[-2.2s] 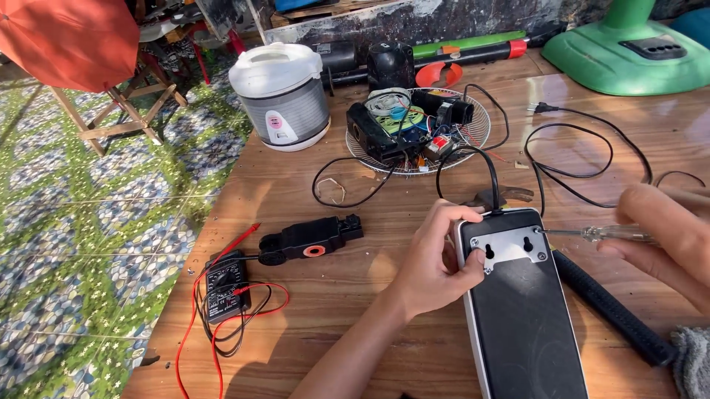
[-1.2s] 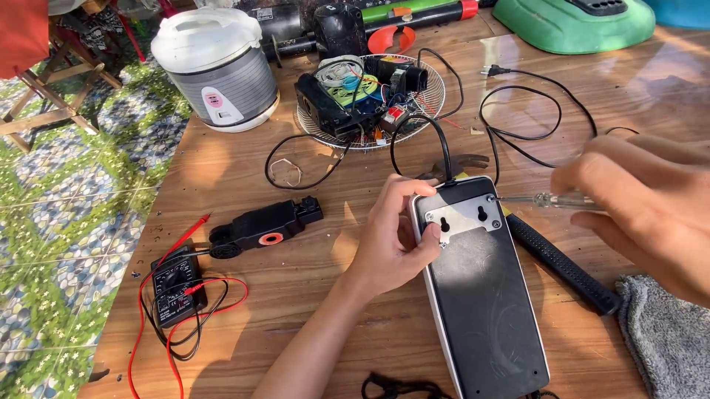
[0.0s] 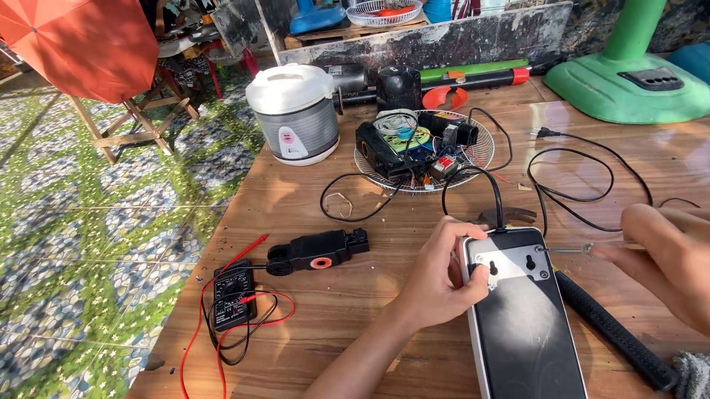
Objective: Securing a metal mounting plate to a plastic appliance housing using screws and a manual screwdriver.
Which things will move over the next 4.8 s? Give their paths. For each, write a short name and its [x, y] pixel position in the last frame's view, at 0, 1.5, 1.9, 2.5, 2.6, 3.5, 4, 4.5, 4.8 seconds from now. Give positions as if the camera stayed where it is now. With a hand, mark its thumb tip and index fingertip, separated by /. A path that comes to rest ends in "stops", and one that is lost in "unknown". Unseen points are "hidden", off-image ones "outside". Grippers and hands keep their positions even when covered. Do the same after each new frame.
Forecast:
right hand: [602, 253]/[642, 247] [601, 271]/[631, 257] [596, 243]/[644, 244] [612, 269]/[615, 252] [604, 259]/[647, 258] [600, 255]/[632, 238] [600, 268]/[637, 261] [615, 272]/[626, 252] [609, 265]/[629, 255]

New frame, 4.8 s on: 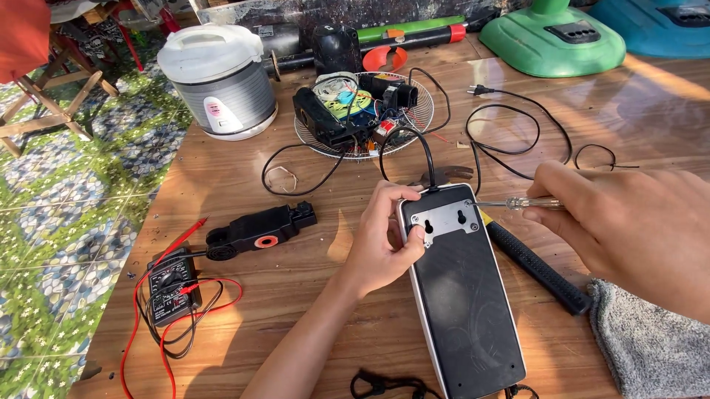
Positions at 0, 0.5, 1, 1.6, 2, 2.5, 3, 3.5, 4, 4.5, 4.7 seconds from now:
clear-handled screwdriver: [526, 203] [489, 248] [484, 258] [473, 259] [461, 253] [462, 250] [462, 254] [466, 254] [476, 249] [470, 256] [477, 252]
right hand: [533, 214]/[550, 201] [499, 264]/[506, 242] [499, 272]/[500, 252] [474, 275]/[515, 267] [479, 268]/[475, 245] [482, 261]/[511, 258] [489, 272]/[492, 260] [514, 260]/[494, 254] [481, 257]/[503, 240] [479, 269]/[508, 256] [481, 267]/[504, 240]

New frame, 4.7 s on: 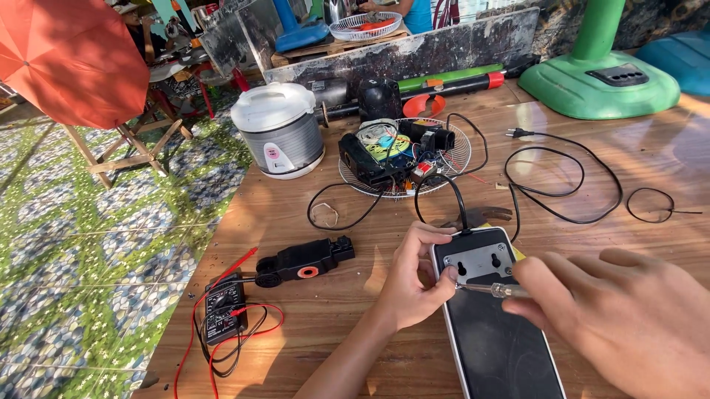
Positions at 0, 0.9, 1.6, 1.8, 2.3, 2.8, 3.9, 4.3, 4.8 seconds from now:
clear-handled screwdriver: [506, 292] [492, 298] [489, 295] [496, 291] [494, 298] [496, 290] [498, 285] stops
right hand: [510, 307]/[533, 281] [498, 322]/[532, 311] [522, 325]/[525, 312] [500, 312]/[518, 283] [513, 313]/[537, 310] [495, 311]/[541, 301] [507, 304]/[530, 286] [510, 291]/[507, 270] [503, 292]/[545, 288]

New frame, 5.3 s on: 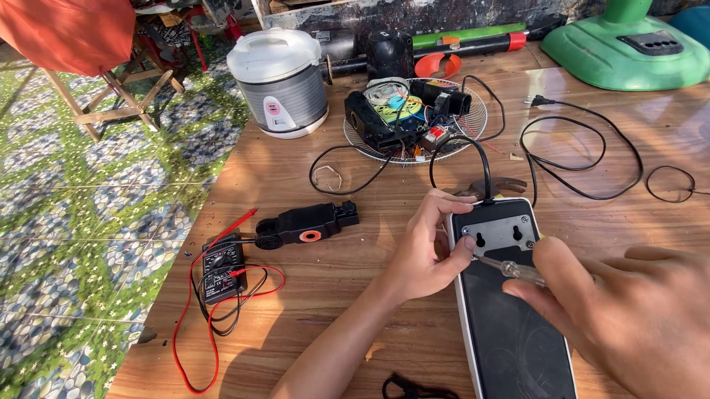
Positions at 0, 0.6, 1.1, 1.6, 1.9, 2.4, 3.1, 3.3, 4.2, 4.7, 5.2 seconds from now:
clear-handled screwdriver: [518, 272] [516, 271] [506, 273] [504, 266] [508, 266] [486, 264] [512, 273] [507, 272] [516, 269] [518, 267] [526, 267]
right hand: [510, 287]/[574, 292] [534, 278]/[552, 270] [503, 284]/[559, 290] [489, 281]/[544, 267] [489, 288]/[567, 292] [503, 366]/[531, 284] [506, 288]/[550, 271] [526, 286]/[561, 291] [522, 284]/[564, 283] [525, 282]/[568, 279] [535, 269]/[564, 267]

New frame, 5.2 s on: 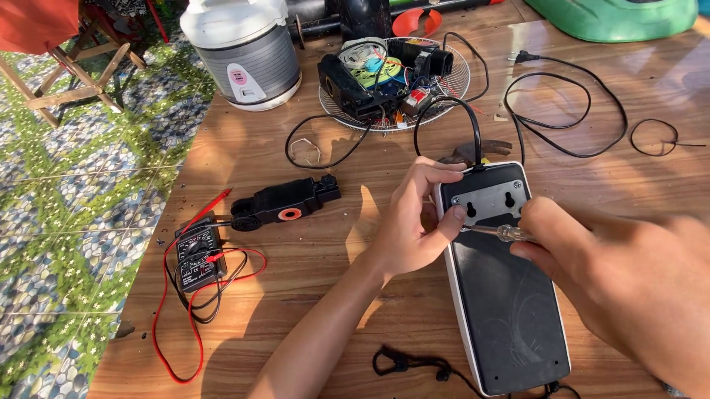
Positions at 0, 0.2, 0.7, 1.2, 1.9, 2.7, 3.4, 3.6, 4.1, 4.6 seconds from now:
black and white appliance housing with metal mounting plate: [504, 277] [506, 274] [505, 279] [504, 277] [507, 271] [531, 279] [481, 242] [479, 241] [475, 239] [473, 229]
clear-handled screwdriver: [514, 234] [496, 244] [486, 236] [493, 236] [674, 187] [641, 222] stops
left hand: [463, 209]/[459, 180] [463, 206]/[461, 180] [462, 207]/[458, 180] [462, 206]/[460, 179] [465, 212]/[462, 180] [460, 238]/[447, 172] [466, 307]/[421, 239] [444, 251]/[415, 199] [449, 202]/[449, 130] [452, 186]/[448, 130]
right hand: [522, 235]/[552, 231] [558, 244]/[541, 262] [579, 246]/[546, 258] [550, 234]/[538, 250] [636, 232]/[633, 202] [655, 230]/[681, 216] [511, 286]/[503, 225] [516, 233]/[516, 182] [488, 132]/[463, 143] [481, 197]/[463, 160]

